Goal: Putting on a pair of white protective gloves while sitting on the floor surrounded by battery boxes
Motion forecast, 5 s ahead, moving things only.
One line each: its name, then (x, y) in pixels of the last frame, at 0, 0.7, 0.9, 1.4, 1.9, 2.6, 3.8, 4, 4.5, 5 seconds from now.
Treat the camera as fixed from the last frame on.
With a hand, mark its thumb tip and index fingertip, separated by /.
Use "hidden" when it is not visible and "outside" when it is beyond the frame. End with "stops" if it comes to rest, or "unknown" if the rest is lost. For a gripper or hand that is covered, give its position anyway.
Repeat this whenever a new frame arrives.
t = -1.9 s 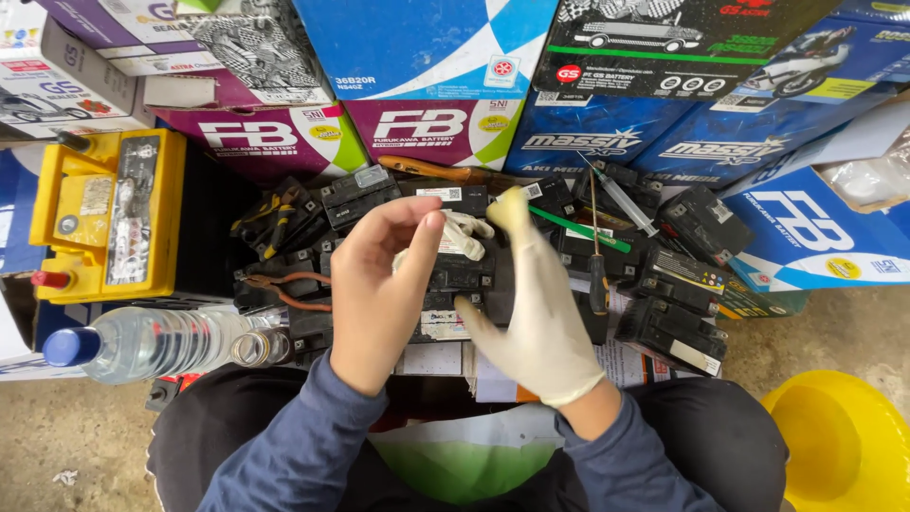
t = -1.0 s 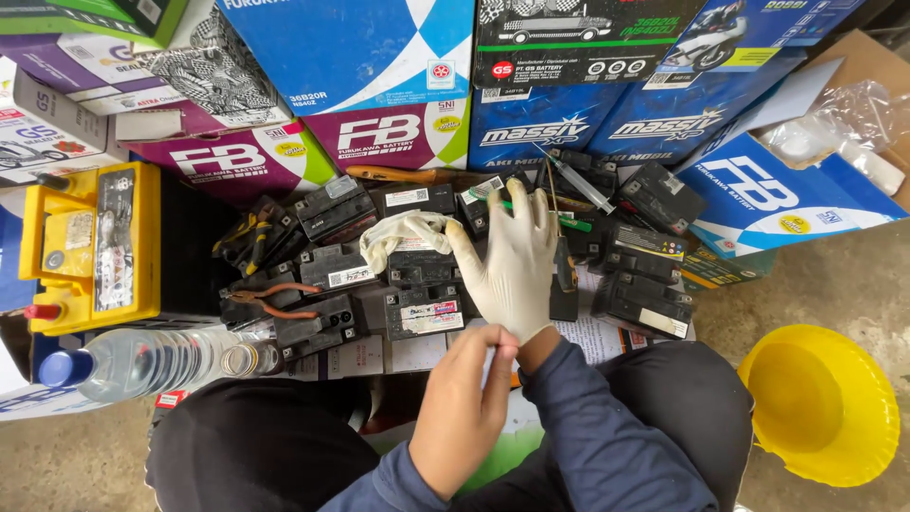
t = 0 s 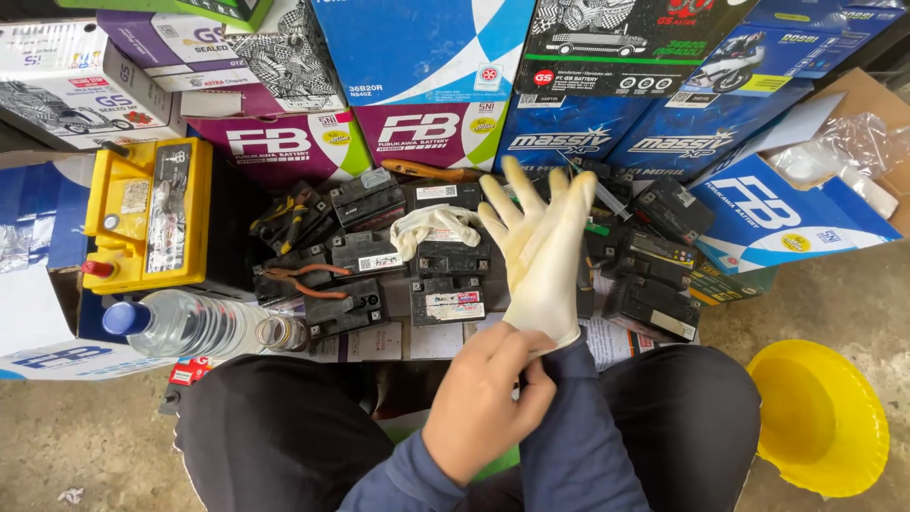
left hand: (532, 361)/(548, 343) (505, 329)/(507, 321) (521, 340)/(521, 333) (532, 366)/(512, 371) (542, 378)/(518, 391) (456, 258)/(452, 223) (497, 258)/(501, 251) (491, 263)/(494, 265) (522, 248)/(521, 248) (512, 238)/(514, 227)
right hand: (595, 186)/(559, 163) (598, 180)/(535, 116) (621, 184)/(548, 124) (673, 212)/(613, 136) (702, 225)/(623, 130) (653, 224)/(498, 173) (470, 308)/(471, 235) (467, 304)/(471, 235) (486, 259)/(502, 198) (489, 255)/(534, 183)

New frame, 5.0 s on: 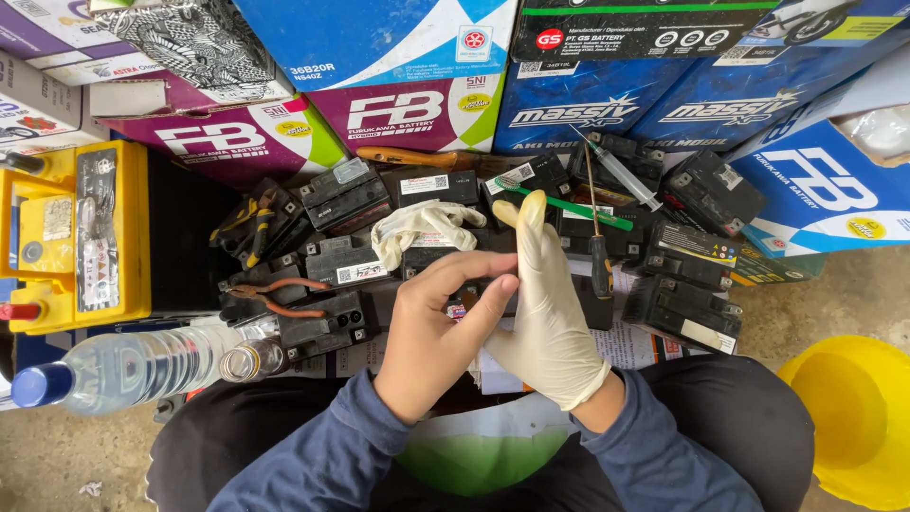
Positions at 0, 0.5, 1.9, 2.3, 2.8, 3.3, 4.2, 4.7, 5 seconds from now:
left hand: (508, 281)/(512, 264) (512, 295)/(521, 280) (497, 284)/(513, 275) (459, 258)/(465, 249) (455, 253)/(458, 246) (535, 339)/(540, 320) (594, 409)/(608, 392) (604, 455)/(604, 456) (551, 391)/(552, 395)
right hand: (482, 291)/(536, 209) (472, 315)/(511, 221) (490, 354)/(496, 221) (458, 349)/(456, 249) (455, 334)/(466, 235) (547, 274)/(525, 211) (610, 243)/(616, 197) (626, 225)/(601, 186) (695, 228)/(638, 171)

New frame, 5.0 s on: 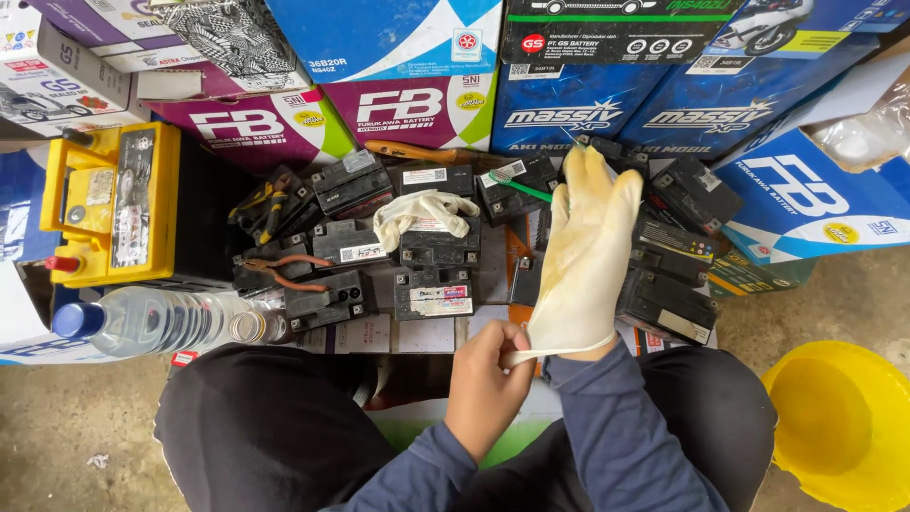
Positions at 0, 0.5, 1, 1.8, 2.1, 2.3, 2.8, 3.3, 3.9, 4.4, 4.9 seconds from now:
white latex glove: (424, 213) (424, 213) (424, 213) (424, 213) (424, 213) (426, 212) (418, 205) (436, 229) (474, 248) (462, 281) (472, 256)
left hand: (523, 356)/(523, 357) (551, 396)/(543, 402) (455, 330)/(447, 292) (460, 267)/(455, 241) (365, 228)/(390, 183) (364, 236)/(395, 208) (367, 201)/(386, 192) (422, 215)/(438, 189) (433, 249)/(447, 203) (433, 258)/(447, 212) (438, 252)/(451, 208)
right hand: (635, 190)/(600, 151) (642, 191)/(646, 117) (538, 259)/(519, 151) (420, 298)/(408, 232) (466, 257)/(482, 181) (458, 257)/(526, 150) (511, 221)/(500, 197) (449, 252)/(464, 193) (489, 247)/(468, 201) (469, 265)/(465, 253) (488, 253)/(468, 214)

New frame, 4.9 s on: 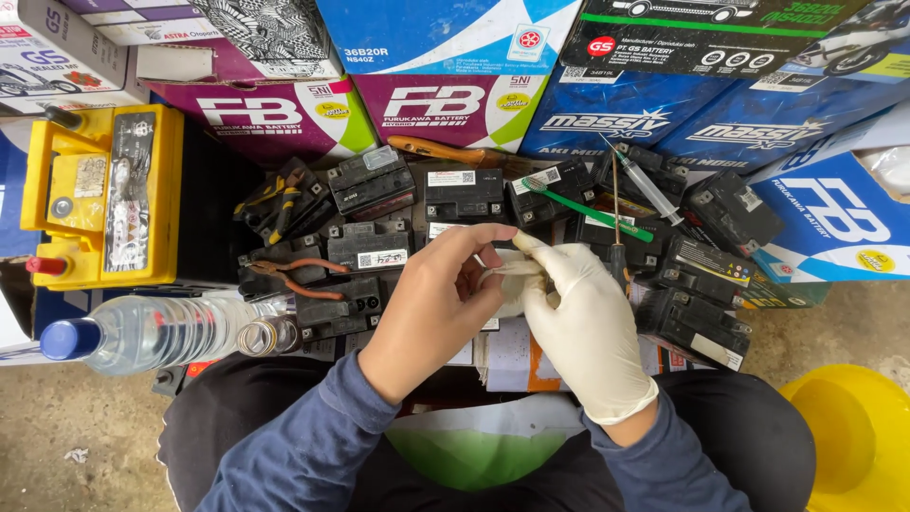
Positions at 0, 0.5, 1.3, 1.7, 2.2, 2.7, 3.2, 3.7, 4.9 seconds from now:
white latex glove: (512, 279) (512, 271) (518, 268) (516, 261) (497, 252) (491, 248) (482, 255) (471, 247) (463, 248)
left hand: (488, 282)/(506, 234) (491, 272)/(506, 235) (501, 280)/(504, 259) (504, 280)/(513, 274) (483, 261)/(494, 245) (485, 261)/(506, 257) (471, 254)/(476, 250) (462, 252)/(466, 235) (451, 241)/(465, 229)
right hand: (539, 282)/(518, 238) (539, 272)/(540, 258) (536, 258)/(522, 227) (526, 258)/(512, 230) (496, 290)/(487, 267) (500, 307)/(491, 286) (519, 299)/(506, 285) (475, 311)/(470, 285) (475, 300)/(482, 290)

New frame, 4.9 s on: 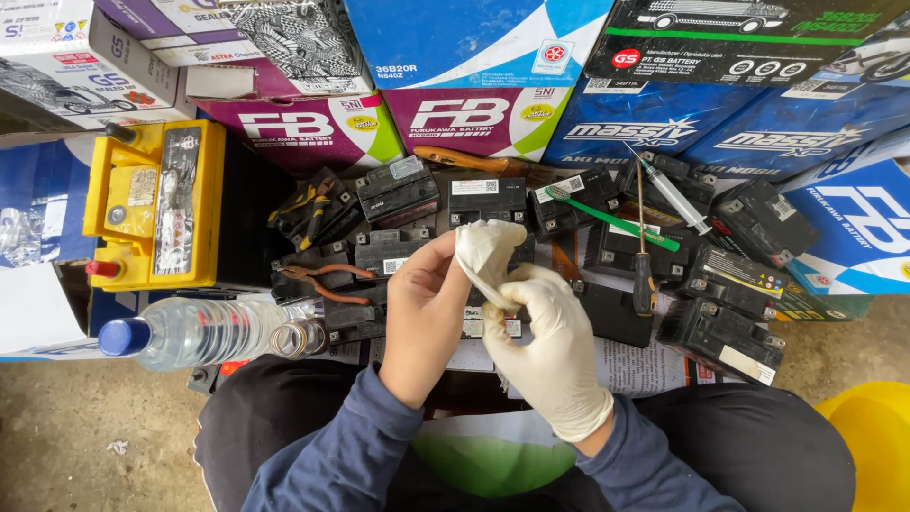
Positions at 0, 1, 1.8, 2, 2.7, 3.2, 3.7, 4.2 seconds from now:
white latex glove: (488, 256) (479, 246) (443, 215) (420, 200) (445, 215) (490, 250) (478, 217) (479, 240)
left hand: (477, 250)/(490, 238) (450, 240)/(474, 230) (417, 215)/(445, 174) (392, 204)/(416, 165) (435, 220)/(463, 196) (487, 254)/(511, 257) (476, 216)/(514, 201) (481, 233)/(501, 218)
right hand: (499, 308)/(506, 298) (477, 323)/(479, 301) (512, 318)/(547, 316) (456, 387)/(470, 308) (478, 367)/(481, 315) (521, 237)/(507, 223) (544, 243)/(544, 210) (475, 310)/(472, 300)

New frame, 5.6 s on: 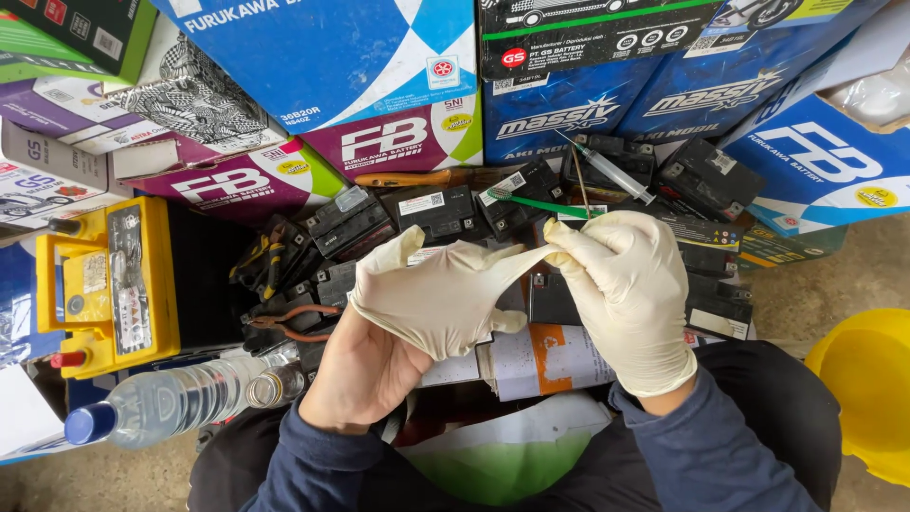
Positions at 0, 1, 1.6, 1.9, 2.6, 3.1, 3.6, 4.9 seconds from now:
white latex glove: (441, 296) (422, 290) (434, 294) (428, 290) (412, 288) (420, 292) (407, 285) (383, 286)
left hand: (377, 274)/(424, 236) (359, 269)/(399, 235) (371, 263)/(413, 237) (365, 278)/(408, 232) (346, 291)/(382, 237) (359, 288)/(394, 236) (331, 277)/(365, 227) (344, 280)/(387, 215)
right hand: (548, 245)/(550, 228) (513, 285)/(497, 293) (520, 269)/(509, 282) (523, 257)/(504, 249) (478, 334)/(478, 329) (470, 336)/(478, 329) (507, 314)/(518, 312) (406, 367)/(422, 389)

